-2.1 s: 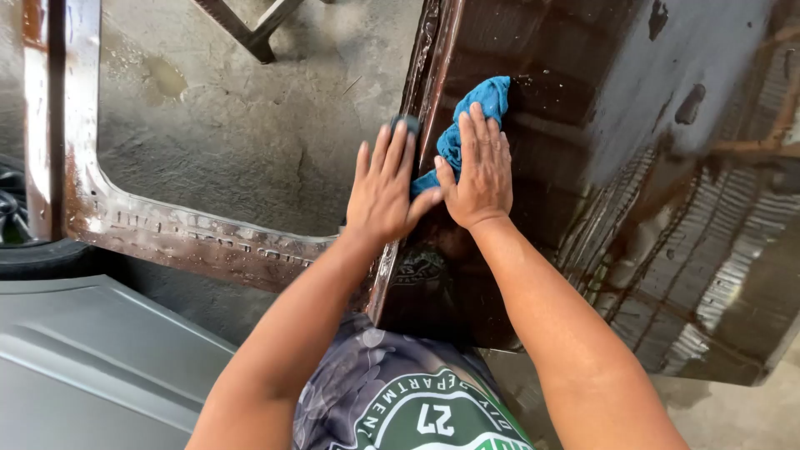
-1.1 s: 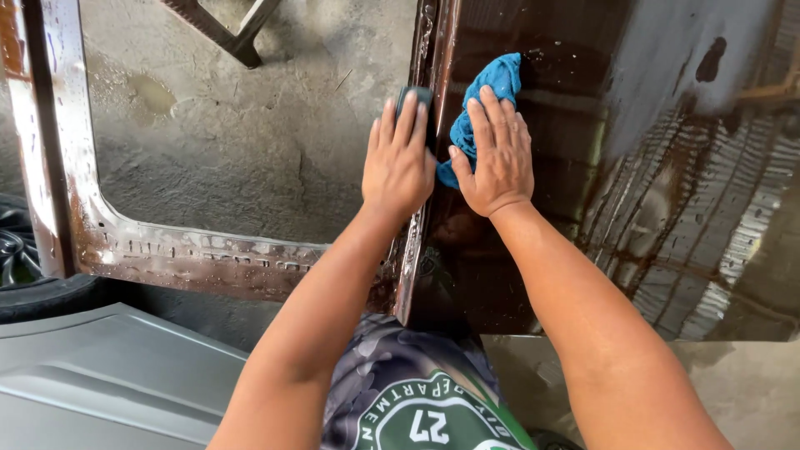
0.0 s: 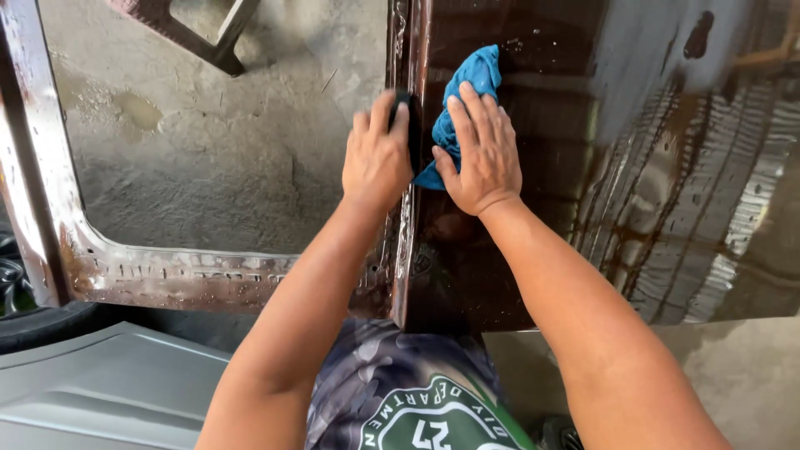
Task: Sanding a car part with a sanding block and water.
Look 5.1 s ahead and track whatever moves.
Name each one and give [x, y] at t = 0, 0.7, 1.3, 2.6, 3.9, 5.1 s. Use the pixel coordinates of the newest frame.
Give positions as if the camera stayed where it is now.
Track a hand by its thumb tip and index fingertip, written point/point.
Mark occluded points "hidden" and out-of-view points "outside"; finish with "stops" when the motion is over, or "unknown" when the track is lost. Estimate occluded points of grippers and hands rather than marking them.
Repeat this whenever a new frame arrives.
dark sanding block: [405, 119] [405, 68] [390, 179] [377, 237] [382, 187] [379, 232]
left hand: [400, 143]/[402, 104] [395, 100]/[399, 57] [394, 206]/[392, 174] [373, 269]/[381, 236] [384, 221]/[386, 185] [382, 262]/[384, 231]

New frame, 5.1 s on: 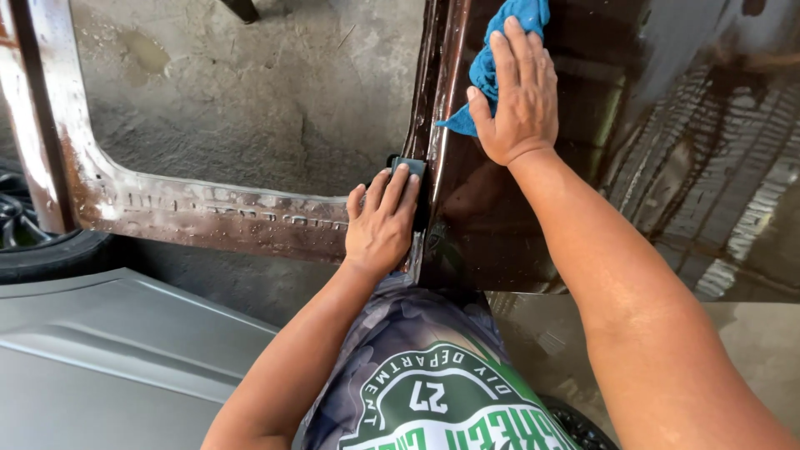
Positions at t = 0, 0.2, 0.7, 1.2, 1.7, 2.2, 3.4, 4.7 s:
dark sanding block: [408, 177] [422, 115] [417, 139] [405, 184] [398, 183] [426, 142] [413, 204] [393, 180]
blue cloth: [500, 56] [501, 60] [501, 64] [494, 79] [466, 177] [478, 109] [479, 104] [467, 194]
left hand: [408, 210]/[413, 177] [418, 153]/[426, 112] [417, 173]/[422, 137] [405, 212]/[405, 181] [405, 209]/[405, 178] [424, 161]/[431, 133] [406, 217]/[412, 194] [394, 198]/[399, 174]
right hand: [475, 90]/[498, 35] [474, 90]/[498, 33] [474, 91]/[499, 34] [466, 116]/[490, 61] [457, 212]/[461, 166] [449, 128]/[467, 82] [449, 133]/[464, 85] [432, 226]/[456, 184]

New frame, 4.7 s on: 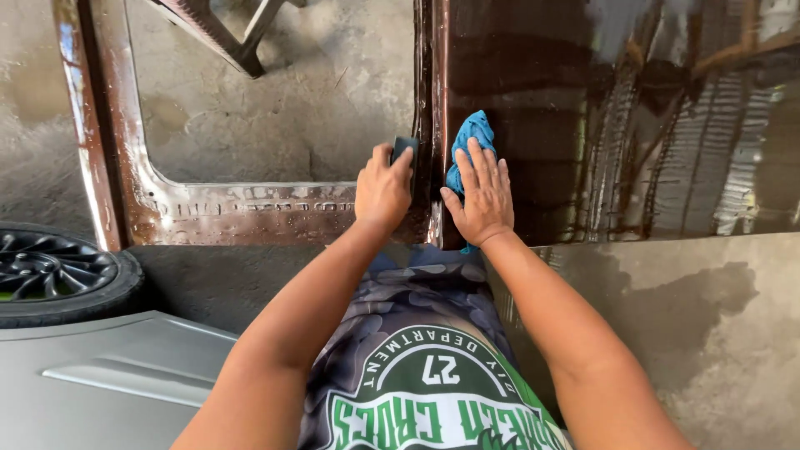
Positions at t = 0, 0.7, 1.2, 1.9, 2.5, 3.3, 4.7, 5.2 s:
dark sanding block: [405, 156] [399, 187] [396, 183] [407, 148] [406, 146] [423, 172] [378, 205] [323, 223]
blue cloth: [470, 156] [455, 112] [455, 111] [456, 114] [456, 113] [455, 114] [424, 123] [356, 194]
left hand: [408, 172]/[409, 150] [402, 206]/[404, 182] [399, 201]/[398, 177] [409, 168]/[412, 144] [410, 165]/[410, 141] [423, 187]/[425, 161] [383, 214]/[377, 194] [327, 225]/[315, 210]
right hand: [444, 191]/[459, 150] [437, 151]/[441, 104] [437, 148]/[440, 103] [438, 148]/[442, 103] [438, 148]/[441, 102] [443, 147]/[442, 104] [392, 179]/[399, 127] [371, 251]/[341, 217]

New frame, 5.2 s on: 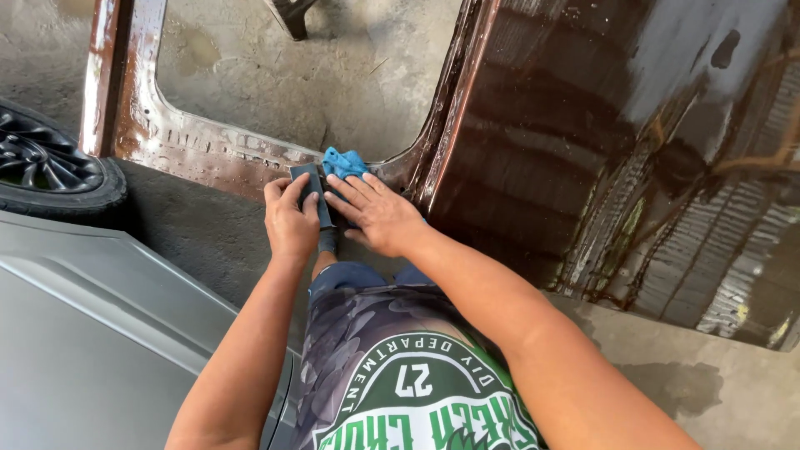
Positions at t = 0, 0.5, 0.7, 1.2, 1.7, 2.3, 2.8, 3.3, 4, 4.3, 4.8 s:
dark sanding block: [310, 191] [390, 183] [397, 159] [408, 163] [415, 154] [415, 149] [412, 149] [409, 153] [364, 162] [378, 180] [334, 160]
blue cloth: [350, 172] [487, 134] [503, 139] [484, 136] [486, 135] [487, 135] [487, 134] [486, 133] [486, 132] [484, 133] [383, 175]
left hand: [313, 195]/[306, 176] [391, 204]/[392, 178] [399, 186]/[403, 157] [406, 191]/[409, 161] [410, 183]/[416, 152] [416, 179]/[417, 150] [409, 177]/[414, 148] [404, 183]/[410, 153] [369, 190]/[369, 161] [371, 211]/[378, 181] [331, 187]/[338, 156]
right hand: [349, 233]/[329, 190] [478, 156]/[477, 129] [468, 169]/[493, 129] [447, 170]/[469, 126] [448, 168]/[470, 125] [448, 169]/[470, 127] [449, 169]/[472, 126] [449, 169]/[470, 126] [449, 167]/[469, 127] [464, 160]/[469, 127] [360, 205]/[362, 173]

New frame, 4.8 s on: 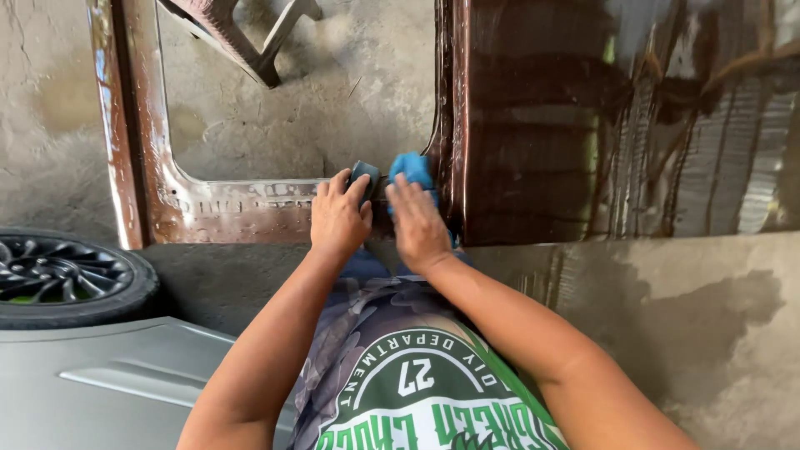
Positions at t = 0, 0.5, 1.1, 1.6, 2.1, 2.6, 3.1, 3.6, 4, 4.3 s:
dark sanding block: [362, 181] [362, 185] [422, 160] [426, 150] [426, 144] [430, 141] [430, 144] [430, 143] [428, 146] [398, 182]
blue cloth: [412, 181] [427, 174] [474, 162] [473, 157] stops
left hand: [367, 207]/[366, 176] [361, 210]/[364, 180] [419, 184]/[427, 157] [420, 173]/[431, 152] [419, 165]/[431, 145] [420, 164]/[433, 141] [421, 168]/[434, 142] [420, 167]/[433, 142] [417, 167]/[431, 146] [381, 202]/[400, 181]
right hand: [399, 216]/[393, 186] [409, 215]/[407, 185] [448, 194]/[474, 157] [446, 186]/[475, 154] stops

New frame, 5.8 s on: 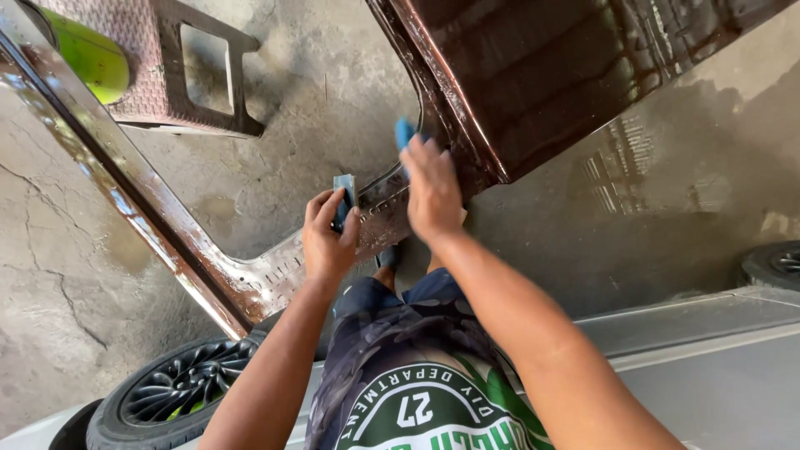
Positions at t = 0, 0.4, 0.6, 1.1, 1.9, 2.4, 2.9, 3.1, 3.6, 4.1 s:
dark sanding block: [344, 201] [376, 199] [423, 176] [433, 186] [448, 202] [443, 203] [437, 205] [435, 161] [431, 125] [437, 116]
blue cloth: [410, 144] [407, 182] [477, 136] [479, 131] [481, 133] [480, 131] stops
left hand: [355, 210]/[340, 189] [381, 216]/[375, 189] [417, 199]/[423, 172] [425, 213]/[431, 181] [434, 231]/[448, 200] [427, 229]/[441, 201] [418, 229]/[432, 200] [428, 186]/[434, 156] [424, 147]/[427, 118] [433, 142]/[433, 111]
right hand: [415, 173]/[405, 148] [427, 204]/[409, 192] [488, 153]/[490, 126] [481, 160]/[488, 118] [497, 155]/[486, 123] [496, 155]/[484, 121] [493, 155]/[485, 120] [493, 155]/[486, 121] stops

